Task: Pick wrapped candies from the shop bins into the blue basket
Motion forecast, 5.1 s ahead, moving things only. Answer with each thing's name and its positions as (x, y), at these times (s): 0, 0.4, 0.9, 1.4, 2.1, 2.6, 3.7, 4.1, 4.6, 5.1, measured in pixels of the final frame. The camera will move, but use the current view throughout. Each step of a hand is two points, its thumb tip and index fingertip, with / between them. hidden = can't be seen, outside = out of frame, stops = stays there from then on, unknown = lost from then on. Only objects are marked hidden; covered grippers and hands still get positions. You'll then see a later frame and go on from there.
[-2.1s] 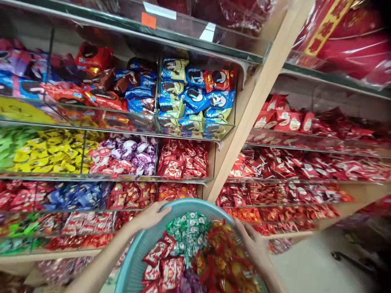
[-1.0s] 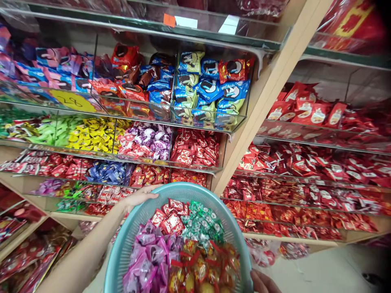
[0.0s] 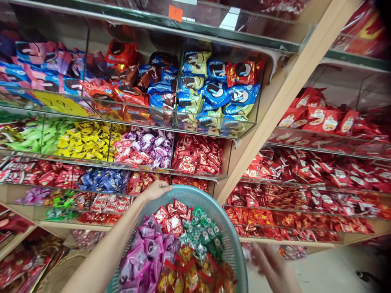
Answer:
blue plastic basket: (178, 252) (186, 245) (182, 252) (181, 251) (186, 240) (185, 237) (180, 254) (181, 250) (184, 243) (186, 234)
red wrapped candy: hidden hidden (188, 170) (177, 212) (187, 204) (187, 206) hidden hidden hidden hidden
red wrapped candy: hidden hidden hidden hidden hidden (216, 162) (187, 209) hidden hidden hidden
right hand: (250, 236)/(248, 239) (198, 167)/(200, 181) (195, 171)/(196, 176) (174, 208)/(179, 213) (186, 196)/(191, 206) (222, 168)/(224, 169) (192, 201)/(193, 203) unknown

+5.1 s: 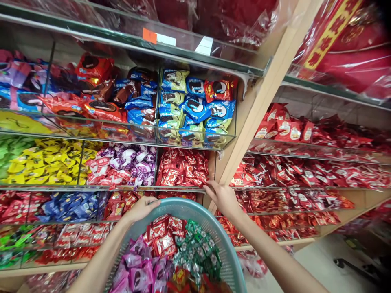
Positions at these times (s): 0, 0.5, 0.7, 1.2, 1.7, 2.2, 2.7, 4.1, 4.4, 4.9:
blue plastic basket: (175, 260) (176, 257) (176, 256) (173, 272) (172, 275) (174, 272) (175, 257) (176, 250) (174, 266) (174, 260)
red wrapped candy: (201, 179) (203, 178) (204, 176) (204, 174) (182, 214) (176, 220) hidden hidden hidden hidden
red wrapped candy: hidden hidden hidden hidden hidden hidden hidden (185, 154) (186, 157) (192, 209)
right hand: (206, 186)/(207, 183) (208, 185)/(208, 185) (208, 183)/(208, 182) (211, 182)/(209, 179) (193, 218)/(191, 218) (186, 222)/(183, 221) (190, 224)/(188, 223) (181, 154)/(185, 156) (179, 162)/(186, 160) (187, 218)/(188, 212)

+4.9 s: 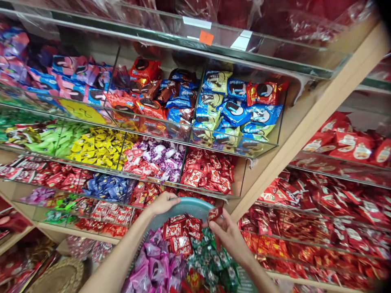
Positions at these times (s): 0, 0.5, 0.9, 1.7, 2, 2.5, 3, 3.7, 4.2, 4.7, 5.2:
blue plastic basket: (189, 260) (188, 249) (188, 250) (190, 262) (192, 261) (191, 257) (190, 256) (190, 263) (189, 272) (192, 257) (190, 260)
red wrapped candy: (215, 214) (195, 217) (188, 213) (192, 219) hidden hidden hidden hidden hidden hidden hidden
red wrapped candy: hidden hidden hidden hidden hidden hidden hidden (204, 164) (198, 195) (185, 210) (186, 213)
right hand: (210, 221)/(209, 216) (195, 224)/(193, 210) (190, 222)/(188, 212) (190, 222)/(191, 213) (192, 210)/(191, 207) (205, 160)/(203, 156) (197, 155)/(202, 158) (202, 168)/(203, 155) (206, 215)/(206, 191) (189, 224)/(189, 212) (236, 234)/(232, 220)

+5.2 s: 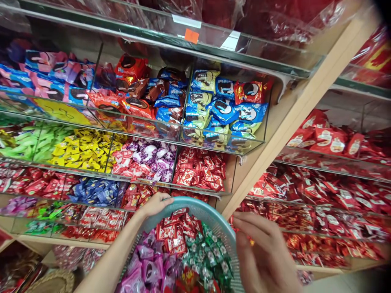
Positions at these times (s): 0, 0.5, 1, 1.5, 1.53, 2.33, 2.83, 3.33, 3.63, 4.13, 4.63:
blue plastic basket: (185, 260) (186, 262) (185, 264) (187, 258) (188, 257) (186, 258) (185, 263) (182, 271) (183, 271) (185, 265) (185, 261)
red wrapped candy: hidden hidden hidden hidden hidden hidden (213, 168) (198, 212) (199, 216) (191, 234) (180, 214)
right hand: (227, 231)/(222, 218) (203, 223)/(202, 227) (181, 243)/(187, 247) (179, 235)/(179, 235) (180, 233)/(180, 233) unknown

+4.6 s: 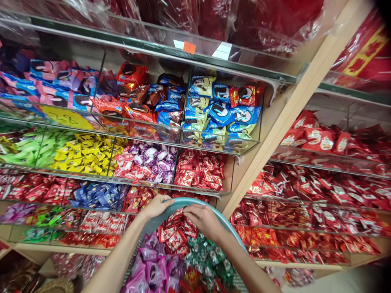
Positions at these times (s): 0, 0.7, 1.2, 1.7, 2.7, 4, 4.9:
blue plastic basket: (188, 260) (188, 247) (190, 251) (190, 251) (189, 266) (188, 268) (190, 265)
red wrapped candy: hidden hidden hidden hidden (196, 206) (205, 225) (199, 224)
right hand: (185, 214)/(180, 216) (187, 212)/(181, 209) (201, 158)/(203, 156) (200, 155)/(201, 158) (208, 201)/(203, 204) (215, 224)/(214, 229) (208, 226)/(208, 226)

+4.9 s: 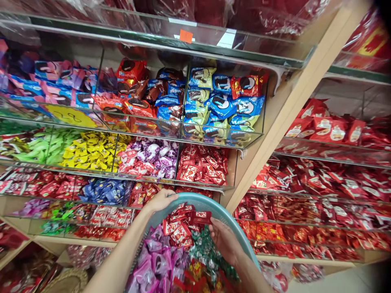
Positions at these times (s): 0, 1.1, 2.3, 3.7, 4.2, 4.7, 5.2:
blue plastic basket: (192, 256) (193, 247) (193, 248) (190, 264) (190, 260) (190, 254) (191, 254)
red wrapped candy: hidden hidden (207, 155) (203, 217) (196, 214) stops
right hand: (210, 219)/(210, 219) (207, 215)/(206, 217) (207, 154)/(207, 158) (213, 216)/(215, 213) (205, 211)/(210, 209) (219, 219)/(218, 213) (242, 238)/(239, 230)

